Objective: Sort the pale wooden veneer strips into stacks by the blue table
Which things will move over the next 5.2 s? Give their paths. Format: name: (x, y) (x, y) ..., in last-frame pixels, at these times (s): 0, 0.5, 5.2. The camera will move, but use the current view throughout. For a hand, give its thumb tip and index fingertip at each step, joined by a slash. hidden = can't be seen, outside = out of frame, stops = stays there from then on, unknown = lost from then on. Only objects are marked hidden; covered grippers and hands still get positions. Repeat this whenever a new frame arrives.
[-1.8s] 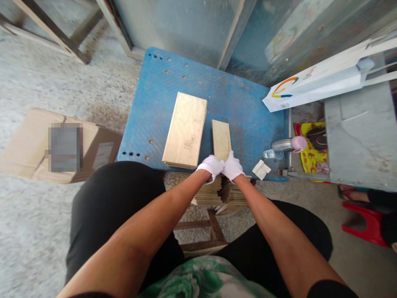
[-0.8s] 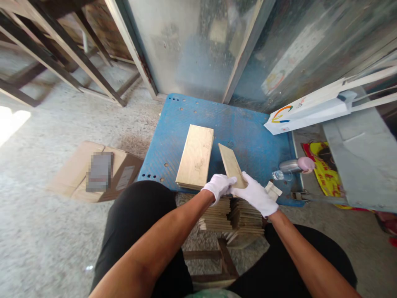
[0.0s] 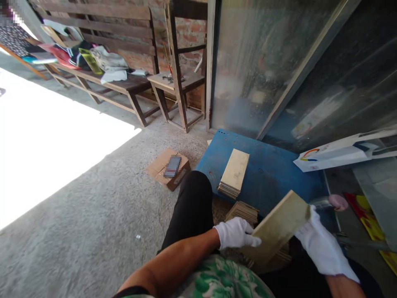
pale wooden veneer strip: (276, 229) (278, 243) hidden
left hand: (263, 246)/(253, 249) (249, 255)/(244, 250) unknown
right hand: (313, 210)/(298, 203) (312, 240)/(306, 230) (272, 212)/(257, 215)

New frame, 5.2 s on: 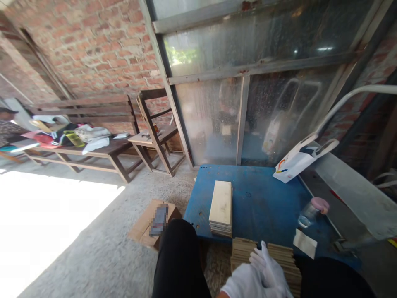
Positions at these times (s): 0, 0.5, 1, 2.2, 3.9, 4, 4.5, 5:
pale wooden veneer strip: (221, 202) (221, 202) (221, 202) (221, 202) (224, 201) (227, 205) (229, 227) (220, 227)

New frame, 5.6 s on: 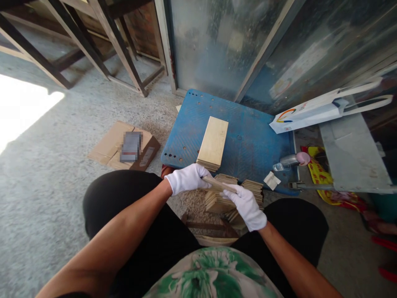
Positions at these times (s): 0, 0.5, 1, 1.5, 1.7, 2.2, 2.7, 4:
pale wooden veneer strip: (218, 185) (205, 180) (207, 182) (207, 177) stops
left hand: (211, 188)/(213, 186) (201, 181)/(201, 181) (202, 178)/(200, 181) (201, 173)/(201, 175) (203, 173)/(202, 176) (205, 171)/(204, 173) (218, 164)/(216, 164) (217, 156)/(213, 144)
right hand: (224, 191)/(221, 185) (208, 187)/(206, 181) (220, 184)/(216, 181) (234, 185)/(231, 184) (233, 185)/(230, 186) (232, 184)/(230, 187) (231, 183)/(230, 185) (228, 146)/(224, 154)

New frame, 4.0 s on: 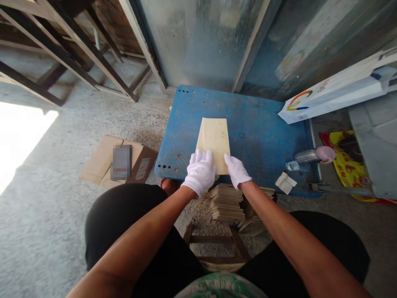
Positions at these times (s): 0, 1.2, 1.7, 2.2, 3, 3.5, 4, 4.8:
pale wooden veneer strip: (216, 147) (203, 211) (195, 208) (188, 205) (202, 190) (206, 188) stops
left hand: (214, 167)/(208, 152) (195, 187)/(195, 186) unknown
right hand: (225, 154)/(223, 161) (235, 216)/(237, 228) (246, 200)/(242, 194) (252, 191)/(243, 189) (248, 186)/(241, 187) (246, 185)/(240, 187) (245, 185)/(239, 186) (236, 187)/(233, 187)

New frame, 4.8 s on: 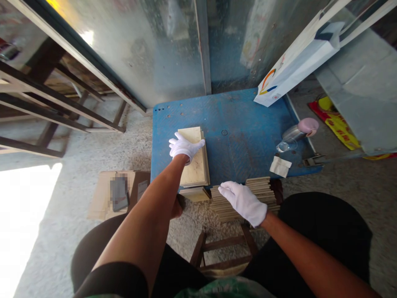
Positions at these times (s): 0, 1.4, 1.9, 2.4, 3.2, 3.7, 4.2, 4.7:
pale wooden veneer strip: (192, 157) (204, 190) (195, 215) (190, 220) (195, 203) (197, 196) stops
left hand: (202, 144)/(177, 134) (206, 178)/(182, 160) (177, 206)/(177, 184) (178, 227)/(178, 225) unknown
right hand: (219, 189)/(219, 190) (213, 208)/(214, 207) (211, 233)/(214, 228) (217, 201)/(218, 199) (219, 193)/(218, 192) (219, 192)/(218, 191) (220, 190)/(219, 188) (217, 192)/(216, 191)

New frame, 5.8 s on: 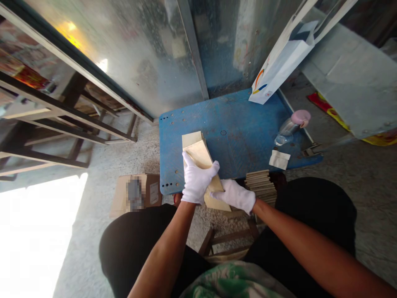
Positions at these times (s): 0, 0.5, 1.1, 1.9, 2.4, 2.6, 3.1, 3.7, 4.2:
pale wooden veneer strip: (207, 176) (199, 191) (189, 209) (200, 189) stops
left hand: (214, 163)/(182, 152) (193, 181)/(189, 163) (184, 211)/(184, 208) (206, 199)/(206, 198) (203, 195)/(205, 190) (201, 195)/(204, 185) (201, 197)/(205, 187) (204, 198)/(208, 189) (202, 199)/(205, 189)
right hand: (210, 194)/(210, 190) (211, 210)/(206, 204) (215, 192)/(217, 187) (216, 188)/(217, 184) (216, 188)/(217, 183) (216, 188)/(217, 184) (216, 188)/(218, 183) (217, 190)/(219, 186) (217, 190)/(219, 187)

